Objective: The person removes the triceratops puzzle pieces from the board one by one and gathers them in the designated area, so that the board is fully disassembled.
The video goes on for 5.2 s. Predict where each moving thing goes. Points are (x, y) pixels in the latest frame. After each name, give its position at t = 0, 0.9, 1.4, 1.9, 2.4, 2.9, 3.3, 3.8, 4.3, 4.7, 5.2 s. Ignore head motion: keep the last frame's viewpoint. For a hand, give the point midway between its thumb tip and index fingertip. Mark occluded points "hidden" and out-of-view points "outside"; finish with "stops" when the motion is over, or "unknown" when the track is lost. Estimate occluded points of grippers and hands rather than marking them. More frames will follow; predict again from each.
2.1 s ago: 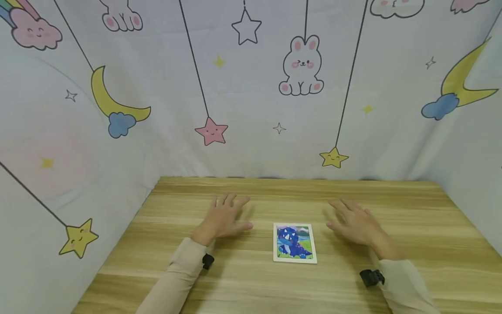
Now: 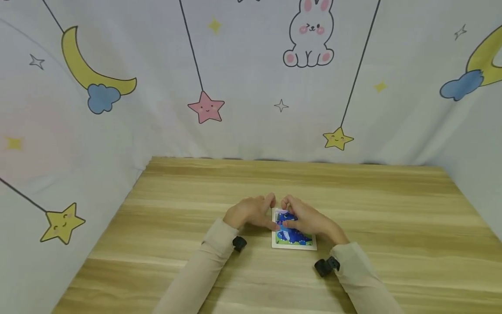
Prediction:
pink and blue corner puzzle piece: (283, 216) (326, 212) stops
blue horned-head puzzle piece: (293, 216) (293, 216) (293, 216) (293, 216) (292, 217) (293, 217) (292, 216) (293, 215) (293, 215) (296, 213) (332, 203)
right hand: (279, 215) (319, 207) (311, 206) (286, 217) (286, 218) (286, 219) (287, 217) (288, 216) (289, 216) (294, 214) (330, 203)

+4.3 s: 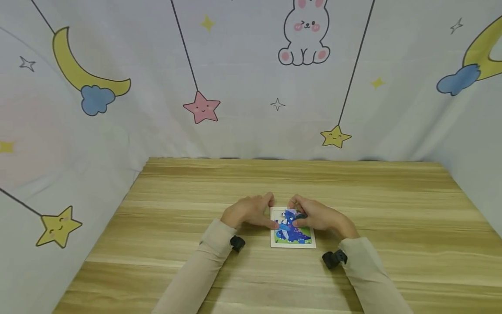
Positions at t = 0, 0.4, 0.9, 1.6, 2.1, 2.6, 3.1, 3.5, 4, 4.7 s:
blue horned-head puzzle piece: (291, 215) (293, 212) (330, 202) (342, 212) hidden hidden hidden hidden (342, 213) (342, 213)
mountain scenery corner puzzle piece: (302, 215) (302, 215) (302, 215) (302, 215) (302, 215) (302, 216) (302, 216) (302, 215) (334, 205) (360, 213)
right hand: (287, 216) (292, 213) (328, 201) (335, 205) (309, 207) (297, 217) (296, 217) (298, 213) (329, 200) (352, 205)

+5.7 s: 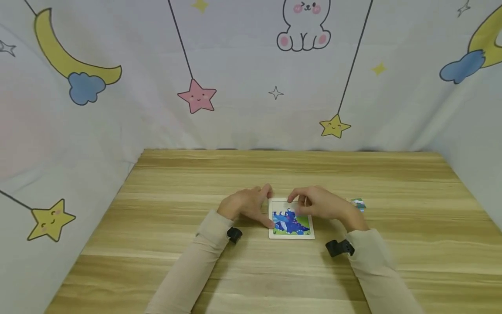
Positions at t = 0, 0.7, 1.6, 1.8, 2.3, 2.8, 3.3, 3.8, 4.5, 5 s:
light blue edge puzzle piece: (279, 218) (281, 217) (318, 214) (326, 215) (327, 217) (327, 220) stops
right hand: (288, 206) (278, 215) (316, 213) (322, 216) (326, 217) (324, 217) (324, 218) (307, 213) (284, 218) (300, 208)

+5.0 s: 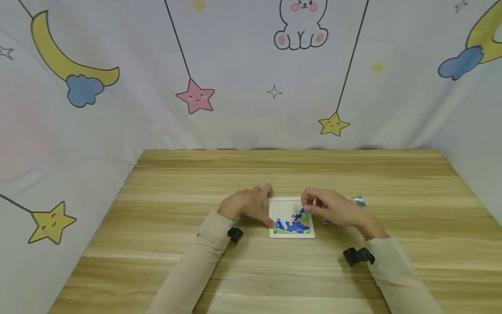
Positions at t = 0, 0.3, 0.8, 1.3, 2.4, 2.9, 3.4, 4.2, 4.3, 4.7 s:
dark blue center puzzle piece: (300, 214) (329, 205) (349, 216) stops
green and light blue puzzle piece: (304, 219) (304, 219) (304, 219) (304, 219) (302, 216) (337, 202) (364, 213) (367, 218) stops
right hand: (300, 206) (327, 199) (341, 207) (335, 203) (300, 213) (336, 198) (360, 209) (347, 204) (338, 203) (294, 209)

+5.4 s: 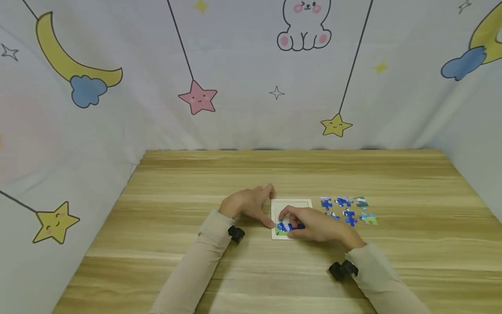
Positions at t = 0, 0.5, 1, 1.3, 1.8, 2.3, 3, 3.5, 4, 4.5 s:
blue and green corner puzzle piece: (282, 229) (286, 228) (284, 229) (304, 224) (333, 232) (335, 239) hidden hidden hidden (336, 239)
blue dinosaur-legs puzzle piece: (294, 229) (294, 229) (294, 229) (294, 229) (294, 229) (294, 229) (293, 230) (295, 229) (297, 230) (338, 218)
right hand: (279, 226) (281, 224) (280, 221) (297, 214) (324, 223) (324, 228) (291, 227) (292, 229) (297, 228) (335, 215)

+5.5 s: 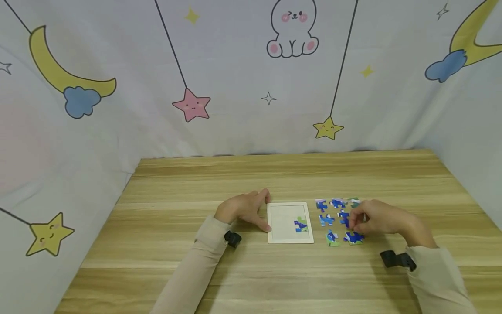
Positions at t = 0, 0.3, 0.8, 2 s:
dinosaur-tail corner puzzle piece: (301, 225) (301, 225) (300, 225) (336, 215)
right hand: (345, 228) (325, 218) (294, 223) (328, 211)

